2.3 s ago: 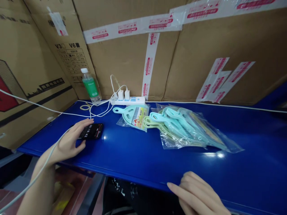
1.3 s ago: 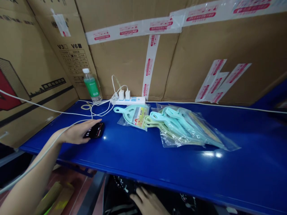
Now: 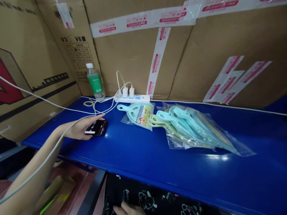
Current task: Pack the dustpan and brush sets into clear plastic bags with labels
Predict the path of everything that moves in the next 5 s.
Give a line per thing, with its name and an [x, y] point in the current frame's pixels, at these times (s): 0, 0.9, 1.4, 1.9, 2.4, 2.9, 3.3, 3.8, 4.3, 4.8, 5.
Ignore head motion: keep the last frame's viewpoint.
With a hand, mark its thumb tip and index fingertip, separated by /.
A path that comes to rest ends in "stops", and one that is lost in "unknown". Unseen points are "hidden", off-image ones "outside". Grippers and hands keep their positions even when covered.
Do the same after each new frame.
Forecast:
left hand: [90, 133]/[105, 115] [112, 137]/[119, 116] [103, 134]/[120, 115] [89, 133]/[106, 116] [89, 131]/[107, 114] [91, 132]/[108, 114] [90, 133]/[108, 116] [89, 132]/[107, 114] [88, 130]/[108, 116] [88, 130]/[108, 115] [100, 131]/[114, 114]

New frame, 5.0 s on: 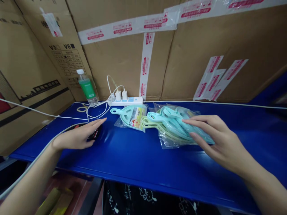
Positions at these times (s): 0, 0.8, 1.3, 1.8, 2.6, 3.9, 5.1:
light blue dustpan: [130, 117] [130, 115] [128, 116] [128, 115] [129, 115] [135, 120] [151, 144]
light blue hand brush: [130, 116] [130, 113] [128, 115] [128, 114] [128, 114] [131, 119] [149, 145]
clear plastic bag: [131, 119] [134, 116] [132, 118] [133, 118] [133, 117] [142, 123] [156, 146]
yellow paper label: [139, 118] [139, 116] [137, 118] [137, 118] [137, 117] [141, 122] [156, 134]
pile of bagged blue and green dustpan sets: [178, 127] [185, 125] [189, 126] [196, 122] [213, 119] [207, 114] [207, 114]
left hand: [93, 137]/[106, 119] [126, 126]/[131, 124] [122, 128]/[127, 126] [125, 128]/[133, 125] [124, 128]/[135, 125] [131, 133]/[133, 134] [137, 148]/[129, 160]
right hand: [190, 131]/[181, 121] [176, 135]/[168, 123] [178, 129]/[172, 120] [163, 136]/[165, 115] [172, 119]/[173, 107] [157, 127]/[159, 132] [158, 135]/[157, 131]

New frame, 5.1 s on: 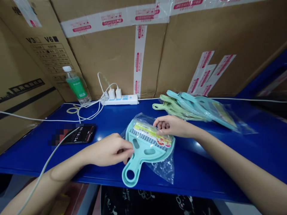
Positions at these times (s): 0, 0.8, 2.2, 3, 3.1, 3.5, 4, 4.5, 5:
light blue dustpan: [148, 145] [150, 146] [148, 147] [154, 146] [154, 145] [154, 136] [151, 127] [153, 122] [156, 121]
light blue hand brush: [146, 146] [149, 147] [146, 148] [150, 145] [150, 145] [150, 136] [147, 126] [150, 122] [153, 121]
clear plastic bag: [153, 148] [157, 149] [152, 152] [155, 153] [155, 152] [154, 144] [147, 131] [138, 125] [118, 121]
yellow paper label: [152, 133] [153, 115] [125, 111] stops
left hand: [134, 151]/[125, 164] [133, 139]/[128, 143] [135, 145]/[131, 148] [130, 152]/[139, 147] [132, 151]/[144, 147] [130, 142]/[144, 139] [134, 143]/[142, 142] [123, 128]/[123, 132] [120, 136]/[121, 143]
right hand: [154, 134]/[153, 130] [152, 112]/[152, 115] [134, 114]/[132, 114] [154, 131]/[153, 123] [153, 130]/[151, 122] [154, 123]/[151, 112] [153, 115]/[158, 99] [155, 114]/[161, 100] [159, 113]/[161, 98]

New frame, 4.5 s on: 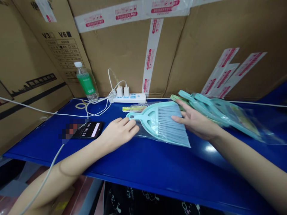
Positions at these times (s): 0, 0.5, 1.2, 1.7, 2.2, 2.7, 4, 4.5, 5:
light blue dustpan: [162, 122] [166, 122] [161, 126] [157, 130] [158, 132] [161, 135] [169, 133] [155, 107] [161, 102]
light blue hand brush: [160, 122] [163, 122] [157, 126] [154, 129] [156, 132] [158, 134] [163, 134] [173, 124] [178, 127]
clear plastic bag: [150, 124] [128, 119] [99, 106] [89, 109] [93, 109] stops
left hand: [132, 126]/[132, 130] [128, 135]/[129, 142] [95, 115]/[99, 115] [96, 113]/[99, 114] [134, 128]/[134, 120] [136, 130]/[139, 124] [146, 134]/[148, 129] [139, 104]/[141, 100] [145, 97]/[148, 95]
right hand: [167, 115]/[173, 100] [172, 114]/[173, 97] [165, 119]/[169, 103] [164, 120]/[165, 109] [172, 117]/[168, 111] [178, 111]/[173, 105] [154, 148]/[169, 149] [174, 128]/[176, 135] [171, 139]/[174, 141]

